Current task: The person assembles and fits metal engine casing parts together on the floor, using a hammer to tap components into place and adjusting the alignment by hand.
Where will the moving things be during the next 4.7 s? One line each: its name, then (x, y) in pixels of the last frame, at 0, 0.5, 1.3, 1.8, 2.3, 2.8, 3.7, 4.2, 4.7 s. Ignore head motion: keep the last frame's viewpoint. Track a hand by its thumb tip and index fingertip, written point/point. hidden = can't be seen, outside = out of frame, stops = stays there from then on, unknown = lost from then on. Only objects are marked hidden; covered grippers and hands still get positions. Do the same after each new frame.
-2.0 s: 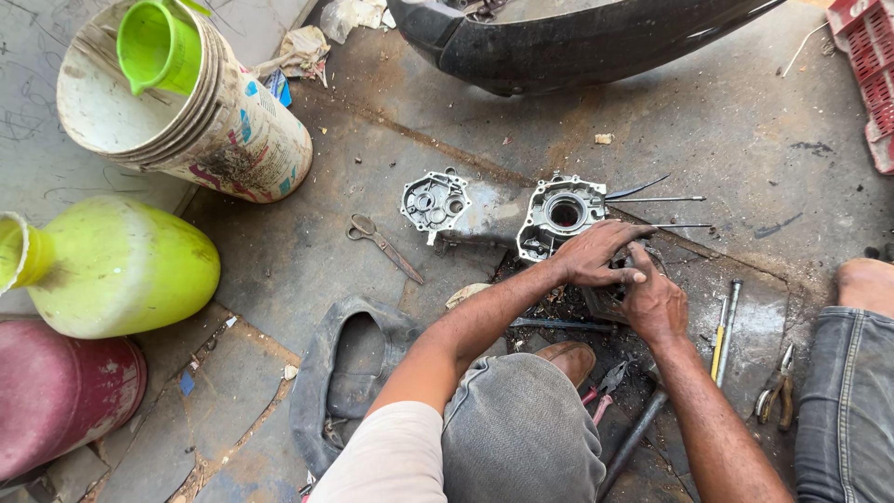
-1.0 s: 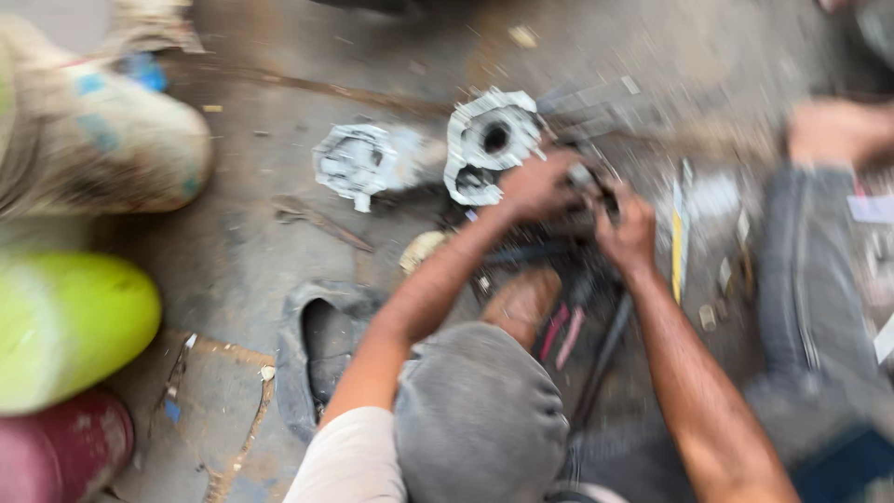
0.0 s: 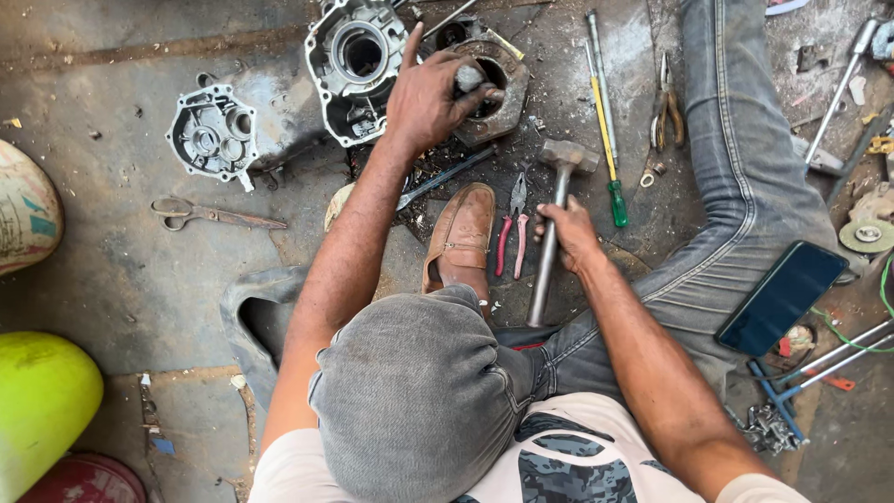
short sledge hammer: (557, 207) (575, 123) (616, 47) (672, 18) outside (529, 139) (491, 188) (517, 168) (543, 144)
steel punch rod: (469, 80) (485, 75) (495, 72) (484, 70) (478, 76) (466, 86) (458, 79) (459, 86) (466, 88)
small dark metal bushing: (587, 173) (557, 153) stops
left hand: (488, 92)/(478, 73) (499, 90)/(486, 59) (504, 94)/(490, 68) (494, 95)/(488, 66) (483, 102)/(477, 81) (481, 108)/(469, 72) (468, 102)/(457, 69) (467, 106)/(457, 68) (477, 111)/(464, 76)
right hand: (541, 206)/(558, 192) (569, 155)/(579, 146) (586, 122)/(590, 65) (621, 119)/(645, 33) (670, 105)/outside (561, 161)/(569, 103) (491, 179)/(493, 152) (518, 168)/(526, 140) (552, 165)/(565, 114)

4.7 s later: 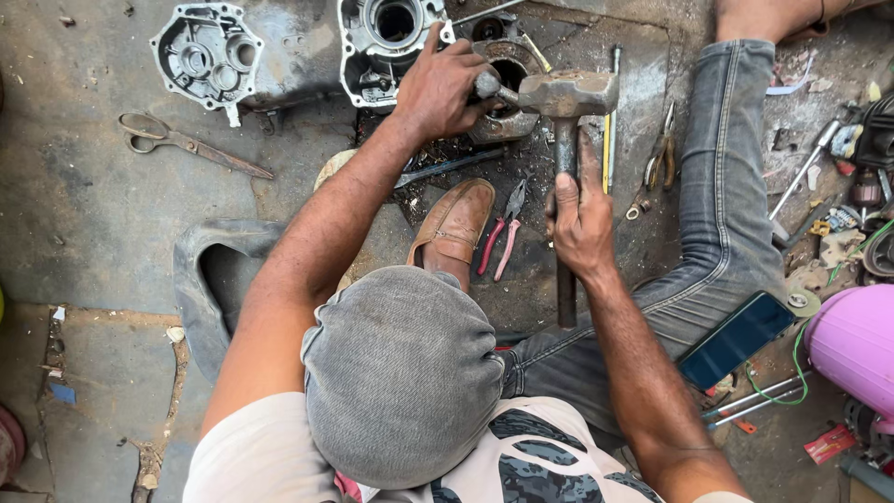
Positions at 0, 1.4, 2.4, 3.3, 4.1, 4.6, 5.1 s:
short sledge hammer: (566, 154) (860, 49) (580, 193) (541, 231) stops
aluminium engine crankcase: (307, 53) (307, 53) (307, 53) (307, 53) (328, 43) (338, 51) (334, 47)
steel punch rod: (486, 85) (507, 73) (504, 73) (497, 76) (511, 75) (519, 86) (525, 87)
left hand: (491, 110)/(487, 73) (501, 96)/(511, 56) (503, 98)/(492, 77) (500, 102)/(497, 65) (207, 49)/(169, 96) (208, 47)/(212, 54) unknown
right hand: (562, 177)/(582, 133) (719, 157)/(793, 92) (572, 180)/(564, 200) (493, 102)/(489, 59) (500, 85)/(496, 61) (512, 83)/(505, 63) (519, 86)/(516, 66)

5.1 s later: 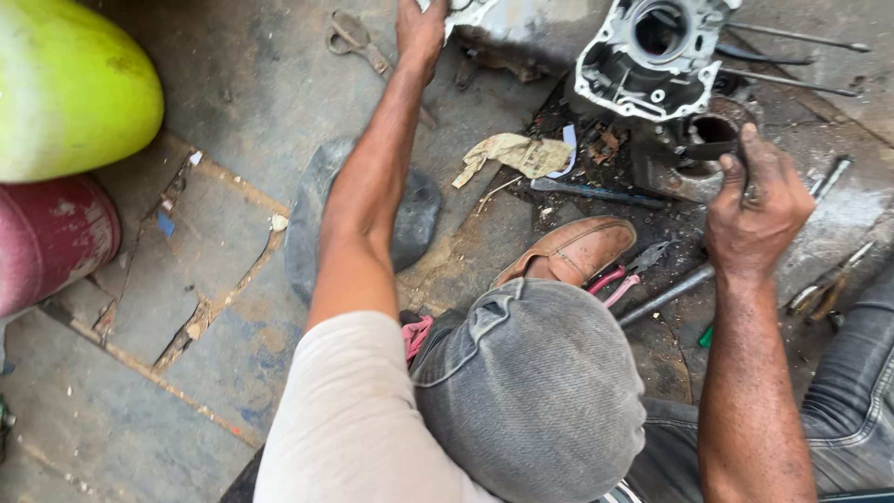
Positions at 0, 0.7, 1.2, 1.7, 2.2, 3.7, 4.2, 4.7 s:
steel punch rod: (736, 158) (696, 140) (692, 132) (695, 133) (689, 130) stops
right hand: (730, 154)/(741, 133) (701, 139)/(718, 105) (691, 135)/(708, 109) stops

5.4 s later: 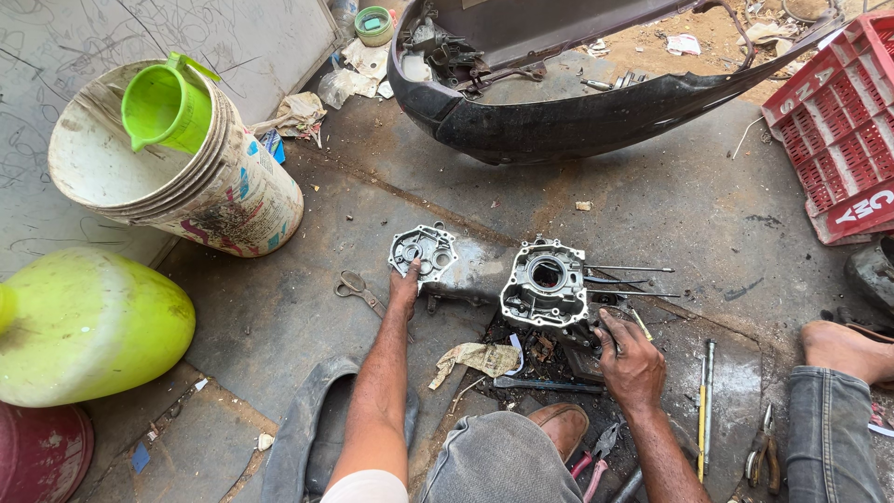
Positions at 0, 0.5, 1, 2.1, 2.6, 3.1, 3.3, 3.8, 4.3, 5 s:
right hand: (598, 334)/(602, 316) (598, 335)/(603, 315) (598, 333)/(604, 317) (608, 330)/(622, 324) (621, 332)/(631, 327) stops

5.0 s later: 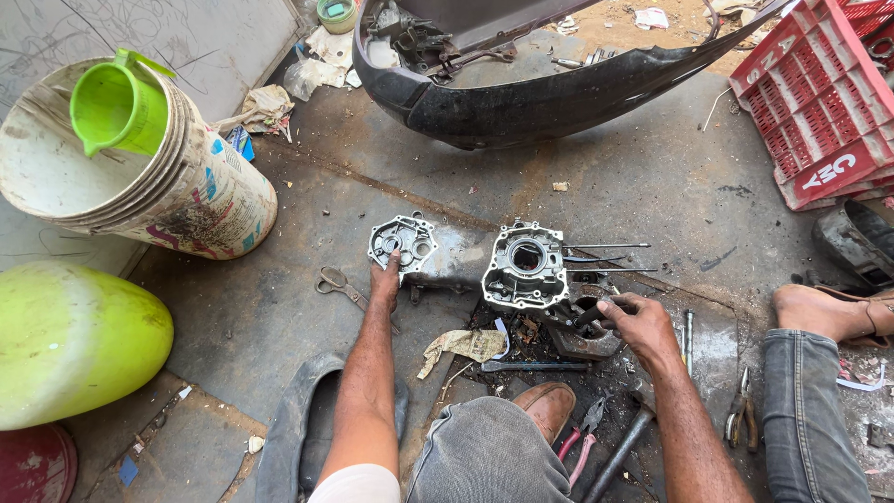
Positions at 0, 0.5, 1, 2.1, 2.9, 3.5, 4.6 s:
left hand: (401, 240)/(389, 240) (401, 240)/(388, 240) (402, 240)/(390, 239) (401, 245)/(361, 245) (503, 247)/(478, 213) (597, 338)/(604, 284) (608, 324)/(589, 307)

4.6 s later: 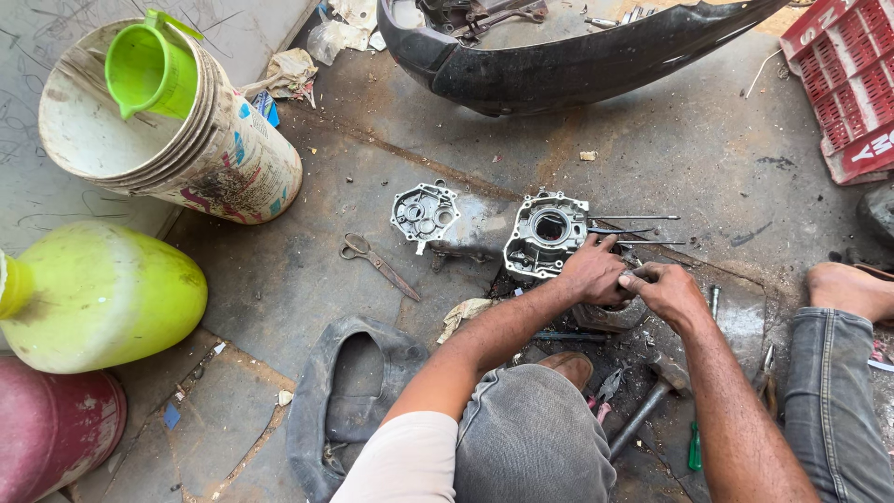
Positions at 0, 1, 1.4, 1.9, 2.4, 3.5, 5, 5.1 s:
short sledge hammer: (651, 400) (652, 401) (651, 404) (652, 399) (648, 400) (686, 325) (645, 332) (653, 348)
right hand: (622, 281)/(635, 274) (627, 379)/(662, 380) (620, 387)/(660, 387) (623, 399)/(640, 407) (639, 369)/(634, 383) (688, 348)/(675, 362) (651, 342)/(637, 361) (655, 355)/(636, 372)

